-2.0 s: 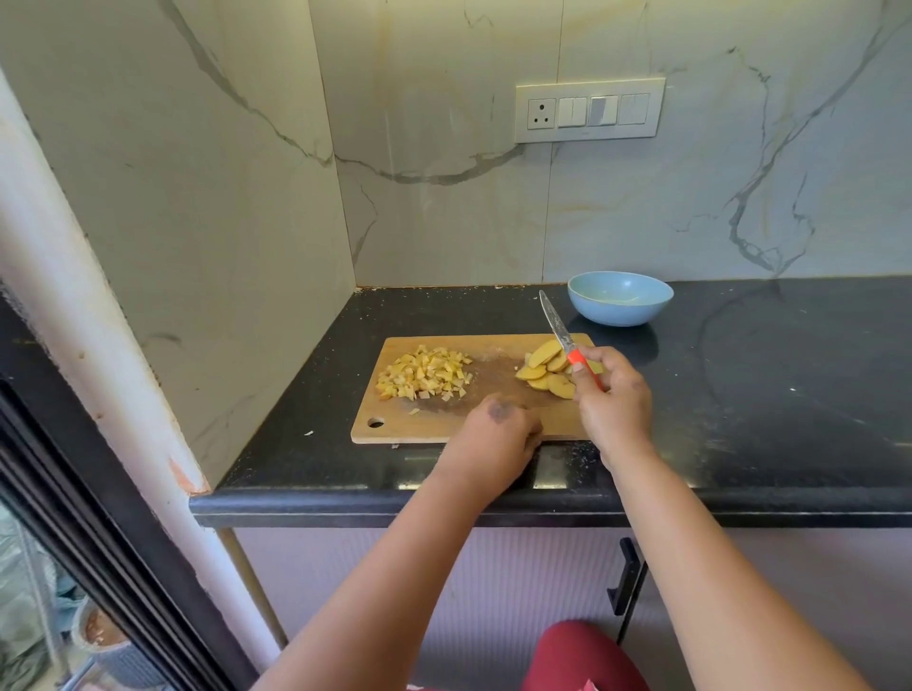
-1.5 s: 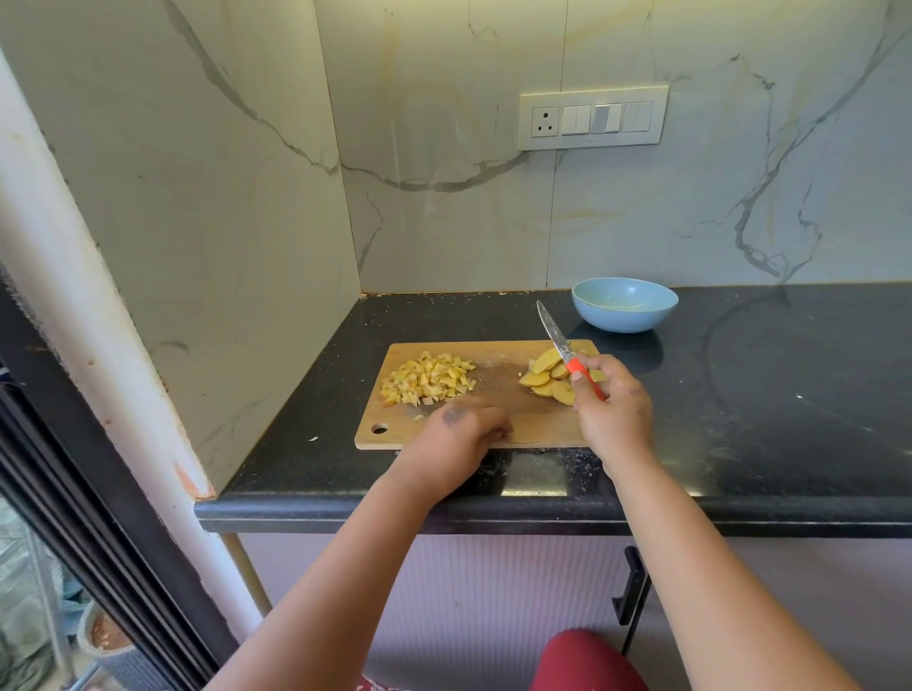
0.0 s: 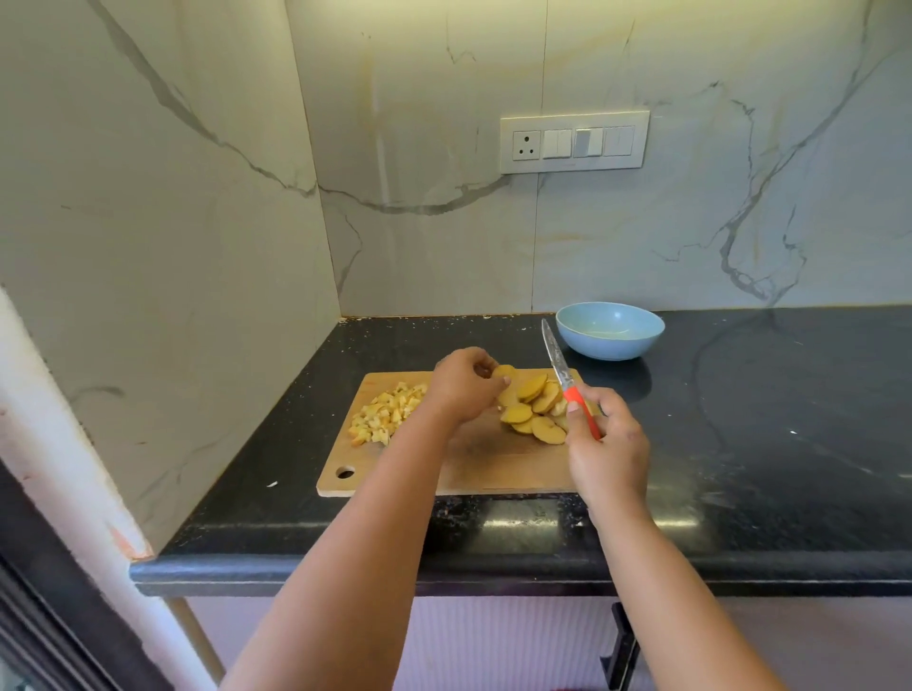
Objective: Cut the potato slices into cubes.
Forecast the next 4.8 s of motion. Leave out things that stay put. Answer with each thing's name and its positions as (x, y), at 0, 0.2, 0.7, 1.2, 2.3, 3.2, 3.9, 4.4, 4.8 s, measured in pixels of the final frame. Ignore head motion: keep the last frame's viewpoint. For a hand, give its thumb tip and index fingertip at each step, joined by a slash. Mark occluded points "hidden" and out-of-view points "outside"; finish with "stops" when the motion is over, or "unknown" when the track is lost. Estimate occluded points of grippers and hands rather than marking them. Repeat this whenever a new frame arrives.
knife with orange handle: (567, 382) (568, 384) (507, 450) (494, 445) (490, 447) (469, 456) (519, 397) (535, 394) (528, 398)
yellow potato slice: (504, 375) (478, 438) (475, 440) (474, 443) (472, 445) (466, 442) (472, 443) (483, 431) (476, 437)
left hand: (504, 379)/(497, 371) (479, 440)/(467, 419) (472, 445)/(461, 447) (454, 438)/(468, 429) (436, 440)/(461, 433) (432, 446)/(460, 437) (466, 438)/(453, 434) (486, 436)/(469, 422) (466, 437)/(484, 407)
right hand: (574, 401)/(572, 386) (575, 403)/(569, 388) (519, 471)/(509, 448) (518, 473)/(500, 458) (520, 476)/(498, 448) (497, 482)/(472, 447) (531, 415)/(523, 404) (547, 413)/(541, 401) (541, 417)/(533, 407)

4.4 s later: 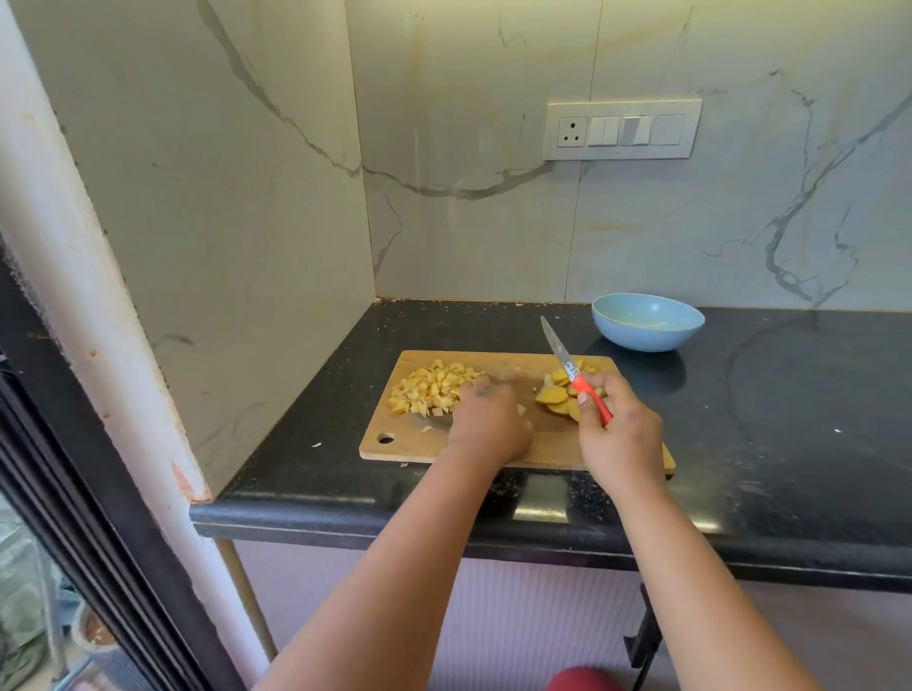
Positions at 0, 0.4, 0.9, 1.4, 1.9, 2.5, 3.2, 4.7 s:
knife with orange handle: (574, 375) (568, 378) (566, 378) (565, 379) (556, 416) (545, 436) (516, 420) (541, 442)
left hand: (522, 414)/(505, 400) (503, 412)/(521, 385) (488, 406)/(491, 393) (493, 393)/(497, 389) (522, 406)/(502, 401) (512, 412)/(516, 402) (512, 414)/(514, 410) (497, 407)/(488, 368)
right hand: (586, 393)/(580, 382) (580, 397)/(571, 387) (579, 397)/(570, 387) (578, 398)/(570, 386) (576, 431)/(564, 421) (556, 457)/(543, 442) (531, 451)/(521, 425) (556, 464)/(545, 446)

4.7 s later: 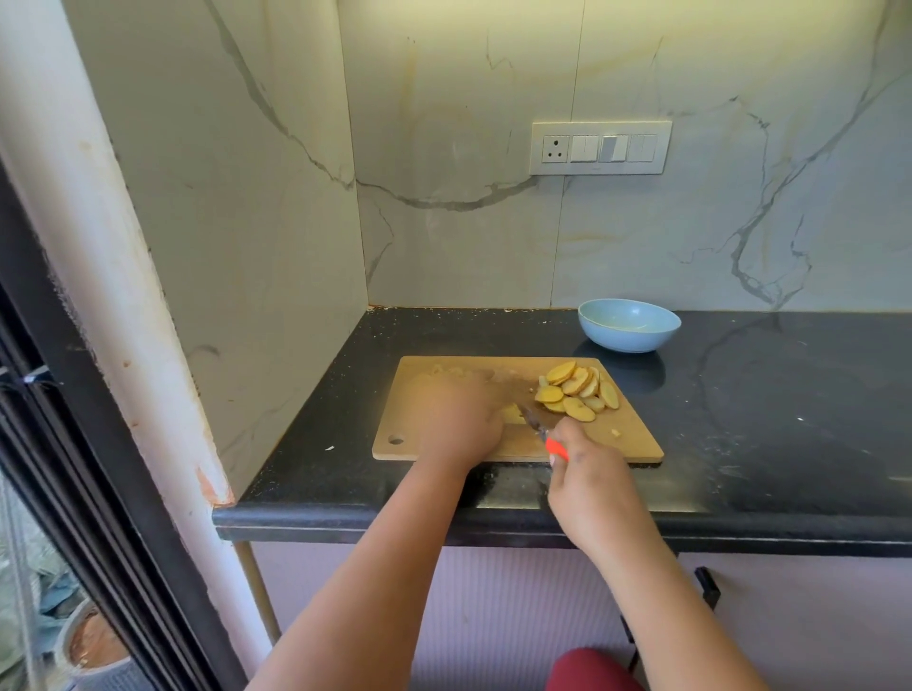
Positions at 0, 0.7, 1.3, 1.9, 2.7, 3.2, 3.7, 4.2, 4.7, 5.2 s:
knife with orange handle: (546, 436) (563, 456) (505, 420) (570, 362) (571, 377) (596, 368) (597, 367) (596, 369) (584, 387) (559, 427)
yellow potato slice: hidden hidden (550, 394) (550, 394) (550, 394) (550, 394) (553, 393) (537, 373) (526, 412) (530, 410)
left hand: (499, 406)/(489, 370) (496, 402)/(484, 377) (486, 408)/(481, 388) (490, 401)/(495, 393) (493, 384)/(480, 349) (480, 358)/(474, 345) (548, 390)/(536, 370) (519, 372)/(518, 374) (534, 414)/(529, 390) (529, 410)/(522, 404)
right hand: (560, 455)/(549, 440) (589, 470)/(574, 461) (530, 466)/(514, 425) (583, 376)/(575, 371) (581, 391)/(576, 380) (603, 384)/(599, 372) (603, 384)/(601, 372) (603, 382)/(601, 370) (595, 403)/(587, 388) (573, 444)/(561, 432)

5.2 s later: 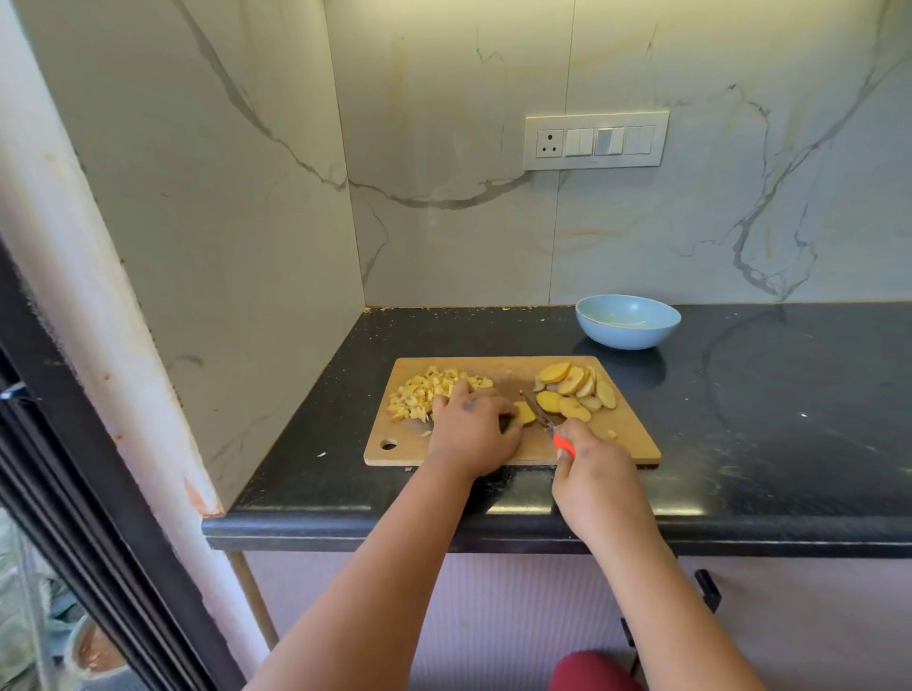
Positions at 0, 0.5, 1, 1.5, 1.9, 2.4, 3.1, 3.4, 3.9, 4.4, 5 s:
knife with orange handle: (553, 430) (539, 427) (539, 435) (557, 427) (544, 432) (532, 420) (538, 437) (539, 437) (524, 424) (561, 461) (579, 408)
left hand: (523, 413)/(517, 406) (513, 414)/(524, 407) (509, 415)/(518, 412) (510, 415)/(516, 414) (514, 416)/(516, 415) (512, 414)/(518, 416) (509, 415)/(518, 415) (497, 417)/(511, 421) (494, 414)/(509, 420) (498, 413)/(512, 417) (525, 373)/(527, 383)
right hand: (567, 447)/(555, 434) (565, 472)/(547, 447) (559, 465)/(544, 435) (573, 452)/(564, 430) (556, 458)/(549, 436) (552, 455)/(539, 436) (560, 474)/(545, 461) (556, 467)/(546, 434) (545, 455)/(533, 427) (587, 481)/(571, 469) (598, 430)/(588, 416)

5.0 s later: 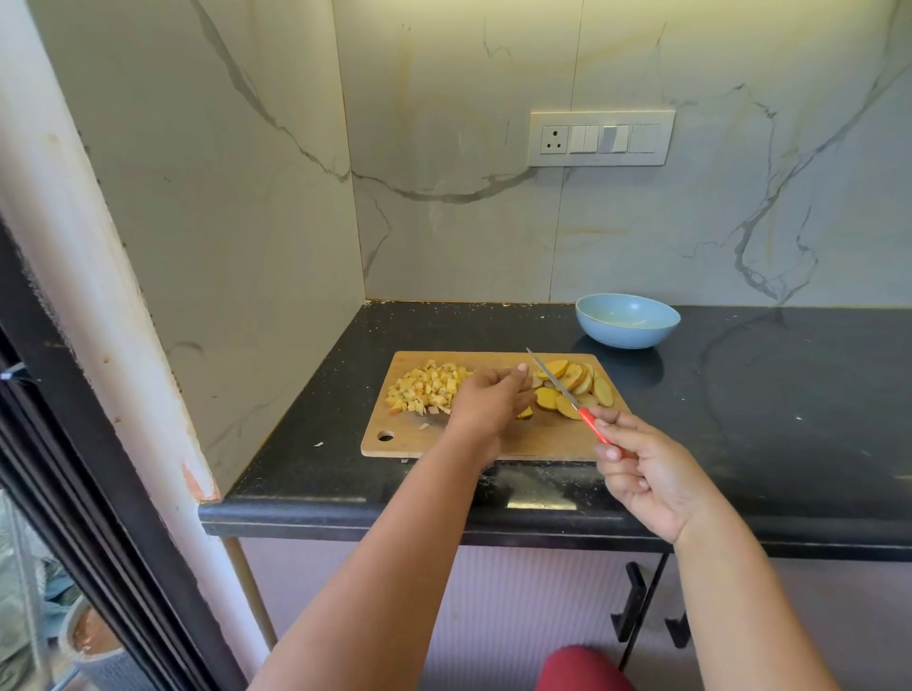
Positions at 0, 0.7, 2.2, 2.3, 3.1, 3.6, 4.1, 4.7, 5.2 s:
knife with orange handle: (576, 405) (605, 381) (565, 402) (565, 402) (566, 403) (566, 401) (556, 430) (553, 429) (527, 413)
left hand: (523, 369)/(525, 378) (526, 397)/(524, 402) (514, 403)/(503, 411) (514, 402)/(500, 410) (507, 398)/(518, 396) (508, 399)/(519, 401) (509, 402)/(509, 404) (514, 409)/(512, 413) (512, 411)/(513, 416)
right hand: (594, 426)/(585, 413) (609, 400)/(605, 389) (578, 421)/(569, 409) (579, 419)/(570, 407) (577, 419)/(569, 407) (579, 418)/(568, 408) (569, 441)/(557, 427) (565, 444)/(555, 432) (557, 447)/(532, 423)

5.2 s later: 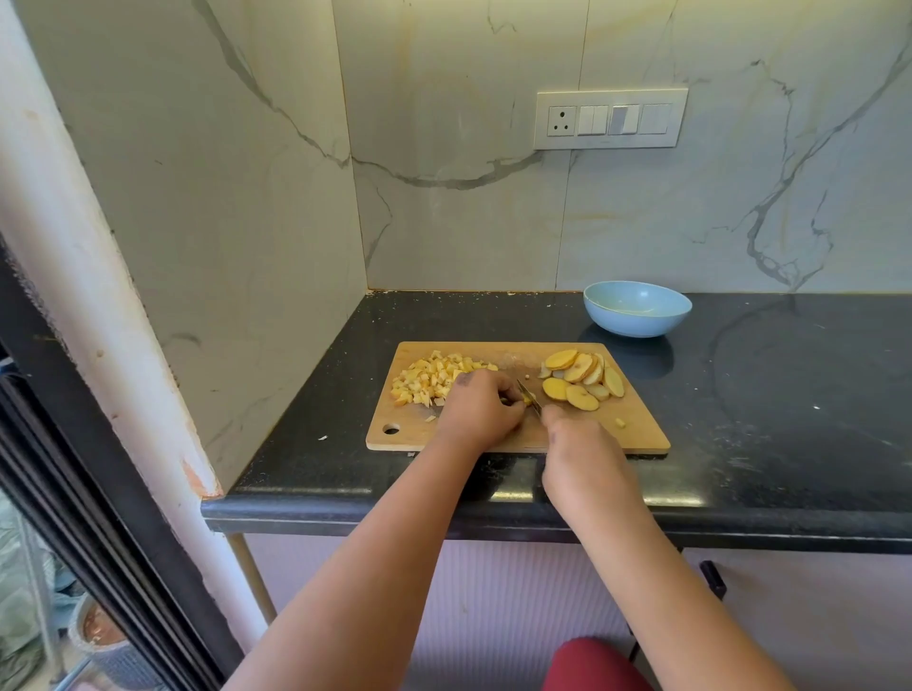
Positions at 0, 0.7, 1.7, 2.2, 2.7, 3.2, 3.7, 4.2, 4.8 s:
knife with orange handle: (537, 405) (541, 421) (582, 415) (525, 418) (601, 436) (584, 361) (586, 362) (625, 353) (623, 354)
left hand: (521, 402)/(522, 407) (513, 395)/(511, 398) (508, 403)/(499, 389) (503, 401)/(495, 385) (492, 394)/(490, 379) (549, 416)/(549, 388) (493, 363)/(482, 341) (524, 366)/(520, 348) (545, 380)/(543, 367)
right hand: (569, 439)/(543, 415) (565, 452)/(545, 428) (600, 429)/(584, 420) (554, 456)/(531, 428) (624, 439)/(614, 435) (595, 378)/(588, 370) (597, 378)/(590, 370) (633, 369)/(629, 361) (632, 368)/(628, 360)

